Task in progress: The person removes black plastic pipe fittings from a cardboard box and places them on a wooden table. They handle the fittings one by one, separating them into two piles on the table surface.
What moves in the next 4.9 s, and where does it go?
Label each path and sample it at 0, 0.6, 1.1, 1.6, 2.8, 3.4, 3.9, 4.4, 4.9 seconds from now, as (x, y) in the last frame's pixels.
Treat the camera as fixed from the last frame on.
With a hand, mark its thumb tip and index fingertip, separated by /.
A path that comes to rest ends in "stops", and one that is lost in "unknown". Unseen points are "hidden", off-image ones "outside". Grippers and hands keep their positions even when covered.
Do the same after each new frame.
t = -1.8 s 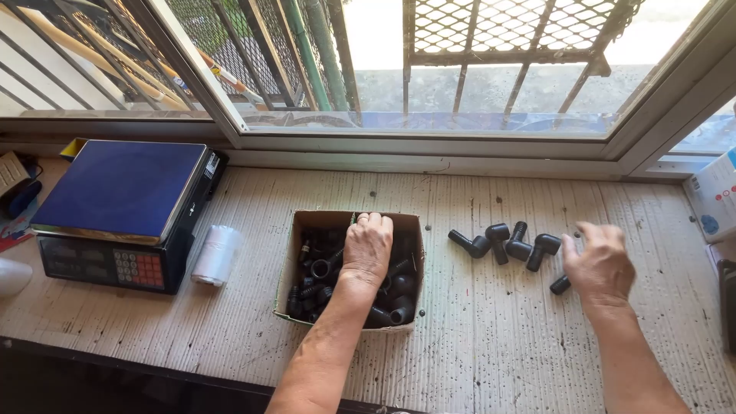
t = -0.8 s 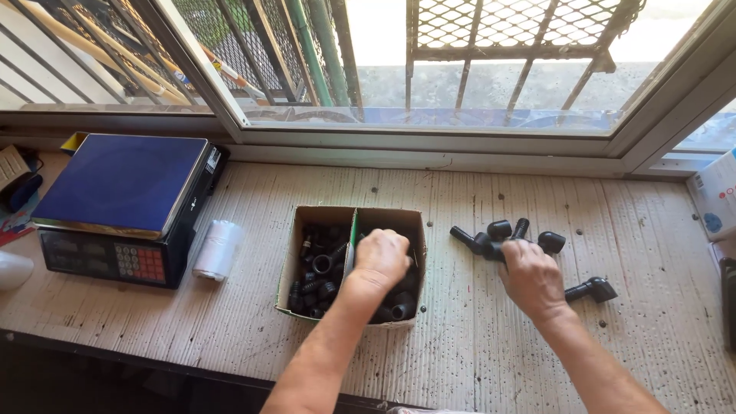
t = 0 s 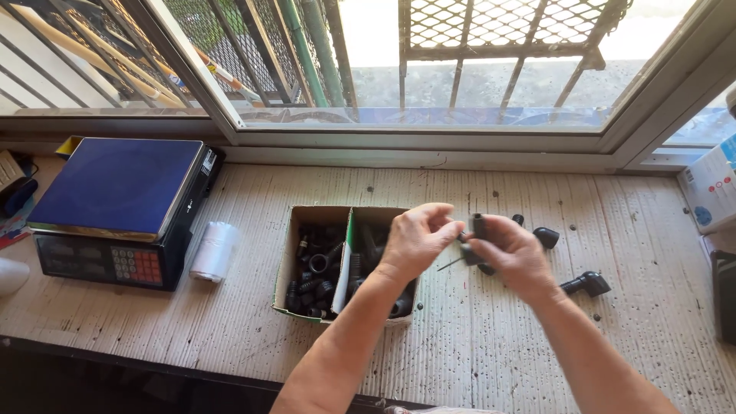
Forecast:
thin black nail: (450, 263) (450, 263) (422, 224) (281, 239) hidden hidden hidden hidden hidden
black plastic elbow fitting: (480, 229) (536, 241) (548, 273) (548, 273) (548, 273) (548, 273) (548, 273) hidden hidden
black plastic elbow fitting: hidden hidden hidden hidden (399, 238) (530, 238) (524, 234) hidden hidden
black plastic elbow fitting: hidden hidden hidden hidden hidden hidden hidden (446, 227) (501, 210)
left hand: (460, 224)/(453, 209) (404, 225)/(403, 214) (405, 243)/(403, 221) (282, 244)/(281, 241) (399, 242)/(394, 232) (405, 248)/(396, 241) (399, 250)/(391, 237) (453, 231)/(452, 206) (477, 265)/(486, 254)
right hand: (463, 247)/(467, 220) (531, 255)/(544, 234) (429, 223)/(429, 221) (414, 237)/(408, 231) (490, 248)/(486, 227) (526, 249)/(535, 234) (539, 221)/(539, 206) (451, 215)/(447, 198) (504, 223)/(507, 210)

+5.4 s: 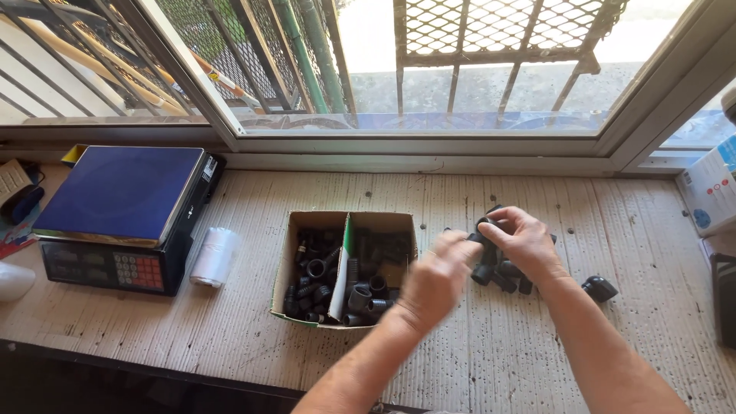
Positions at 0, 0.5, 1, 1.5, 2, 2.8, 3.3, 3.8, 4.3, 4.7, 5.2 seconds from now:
black plastic elbow fitting: (486, 229) (487, 235) (486, 241) (485, 246) hidden hidden hidden hidden hidden hidden hidden
black plastic elbow fitting: hidden hidden (421, 216) (517, 212) hidden hidden hidden hidden hidden hidden hidden
black plastic elbow fitting: hidden hidden hidden hidden (428, 216) (459, 221) stops
black plastic elbow fitting: hidden hidden hidden hidden hidden hidden (475, 199) (497, 210) hidden hidden hidden
black plastic elbow fitting: hidden hidden hidden hidden hidden hidden hidden hidden (441, 212) (455, 232) (533, 215)
left hand: (464, 257)/(478, 243) (395, 244)/(399, 244) (412, 211)/(422, 205) (398, 254)/(398, 258) (438, 213)/(432, 197) (385, 255)/(383, 254) (410, 216)/(400, 218) (375, 251)/(372, 247) (439, 226)/(432, 185) (450, 241)/(449, 230) (387, 272)/(383, 273)
right hand: (483, 227)/(489, 218) (483, 234)/(493, 223) (431, 236)/(431, 195) (505, 222)/(519, 209) (459, 217)/(463, 185) (465, 213)/(465, 204) (465, 212)/(474, 179) (495, 215)/(503, 204) (457, 208)/(448, 193) (457, 249)/(447, 219) (537, 219)/(550, 203)

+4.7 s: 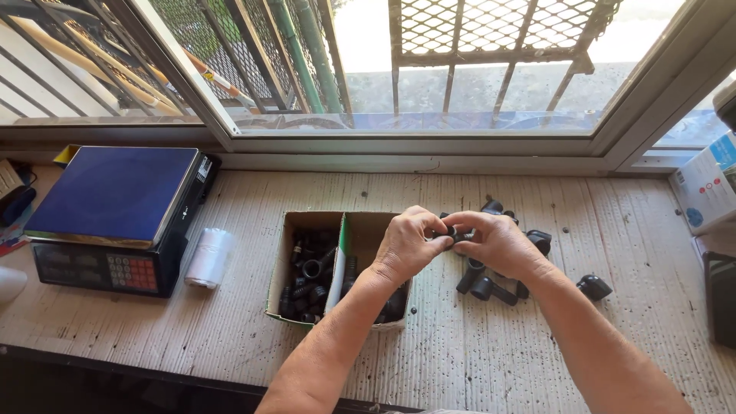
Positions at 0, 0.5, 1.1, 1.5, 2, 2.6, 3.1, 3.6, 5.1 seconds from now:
black plastic elbow fitting: (453, 233) (531, 216) (540, 223) (540, 223) (540, 223) hidden hidden hidden hidden
black plastic elbow fitting: hidden hidden (463, 221) (576, 244) (563, 254) hidden hidden hidden hidden
black plastic elbow fitting: hidden hidden hidden hidden hidden (516, 208) (532, 219) hidden hidden
left hand: (448, 242)/(447, 231) (384, 273)/(381, 274) (457, 211)/(448, 193) (396, 252)/(390, 242) (379, 252)/(383, 247) (408, 258)/(414, 249) (382, 303)/(386, 281) (424, 243)/(417, 211) (436, 239)/(424, 228)
right hand: (454, 250)/(445, 220) (534, 220)/(547, 203) (449, 233)/(448, 197) (571, 240)/(589, 229) (570, 227)/(576, 217) (512, 223)/(520, 200) (528, 215)/(534, 207) (470, 220)/(482, 182) (494, 224)/(500, 202)

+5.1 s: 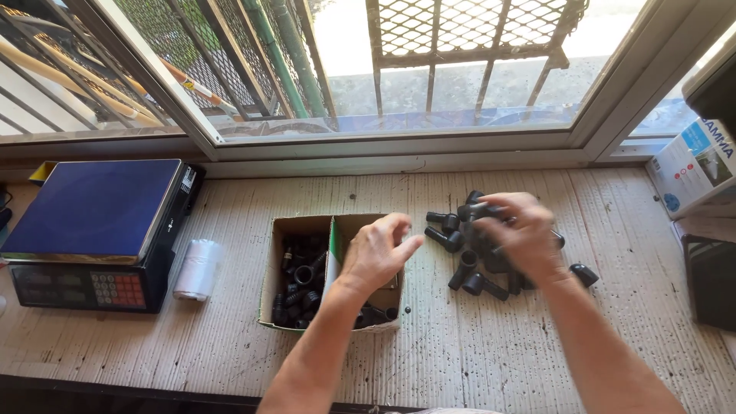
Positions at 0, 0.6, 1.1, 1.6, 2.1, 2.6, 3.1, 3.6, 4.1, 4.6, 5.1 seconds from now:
black plastic elbow fitting: (488, 219) (539, 224) (545, 219) stops
black plastic elbow fitting: hidden hidden (432, 237) (524, 207) (522, 208) (518, 208) (518, 208) (518, 208) hidden hidden hidden
black plastic elbow fitting: hidden hidden hidden hidden hidden (382, 313) (380, 312) (429, 247) (496, 189) stops
left hand: (423, 238)/(411, 227) (352, 296)/(361, 298) (440, 224)/(432, 203) (370, 282)/(369, 281) (364, 299)/(362, 298) (362, 314)/(394, 306) (395, 328)/(397, 309) (431, 234)/(436, 199) (361, 283)/(364, 287) (371, 292)/(367, 293) (390, 291)/(385, 291)
right hand: (479, 220)/(483, 198) (540, 217)/(552, 222) (451, 223)/(440, 197) (510, 214)/(520, 195) (523, 203)/(530, 197) (443, 230)/(436, 217) (409, 283)/(398, 267) (431, 251)/(424, 228) (502, 193)/(490, 177) (504, 195)/(499, 177) (444, 247)/(435, 239)

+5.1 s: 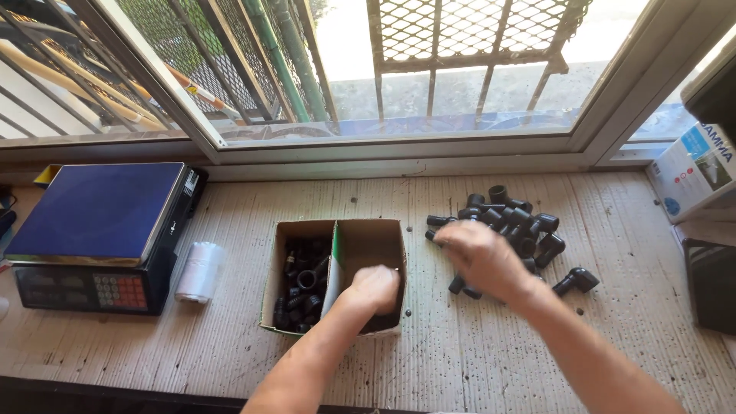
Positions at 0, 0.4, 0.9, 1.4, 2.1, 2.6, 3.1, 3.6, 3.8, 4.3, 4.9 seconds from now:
bunch of small metal hardware: hidden hidden (361, 313) (361, 313) (361, 313) (361, 313) (361, 313) hidden hidden hidden (351, 265)
small black plastic elbow fitting: hidden hidden (409, 258) (480, 231) (628, 267) (663, 285) stops
black plastic elbow fitting: hidden hidden hidden hidden hidden (445, 240) (494, 196) (494, 196) hidden hidden hidden
left hand: (390, 295)/(385, 295) (394, 329)/(392, 315) (400, 253)/(408, 247) (384, 236)/(387, 230) (355, 298)/(363, 300) (435, 232)/(434, 224) (359, 243)/(361, 233) (360, 307)/(368, 311) (371, 306)/(368, 309) (357, 286)/(358, 282) (342, 252)/(351, 248)
right hand: (444, 251)/(435, 243) (439, 281)/(428, 272) (431, 277)/(426, 245) (482, 221)/(485, 207) (624, 259)/(631, 257) (450, 248)/(446, 210) (484, 216)/(490, 197) (487, 212)/(498, 188) (471, 214)/(466, 204) (381, 258)/(386, 266) (371, 267)/(375, 273)

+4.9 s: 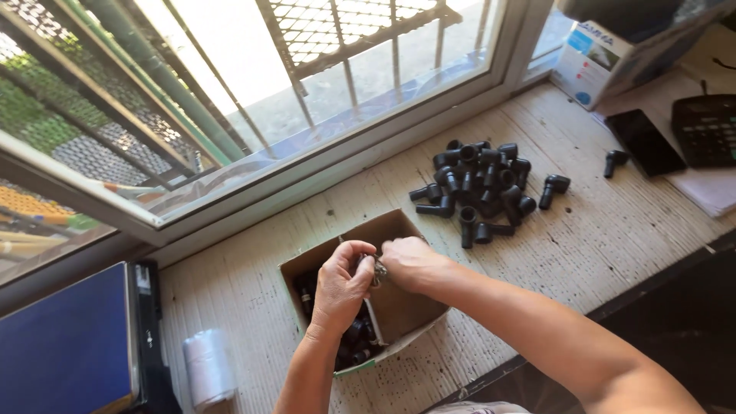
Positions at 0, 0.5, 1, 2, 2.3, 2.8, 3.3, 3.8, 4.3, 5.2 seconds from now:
divided cardboard box: (366, 290) (366, 290) (366, 290) (366, 290) (369, 289) (374, 277) (387, 270) (391, 267) (394, 292) (396, 293)
silver screw: hidden (565, 224) (647, 194) (634, 199) stops
bunch of small metal hardware: (377, 271) (419, 273) (461, 274) (670, 210) stops
left hand: (371, 261)/(377, 253) (577, 264)/(587, 247) (501, 255)/(502, 238) (301, 272)/(272, 250) (303, 259)/(305, 256) (343, 329)/(302, 299) (358, 300)/(317, 293) (338, 291)/(326, 278) (331, 348)/(307, 326) (327, 343)/(325, 310)
right hand: (389, 265)/(394, 268) (567, 224)/(552, 235) (648, 200)/(648, 195) (472, 287)/(463, 269) (460, 282)/(449, 272) (418, 203)/(408, 198) (469, 250)/(457, 245) (432, 278)/(420, 252) (440, 300)/(416, 266) (504, 163)/(503, 140)

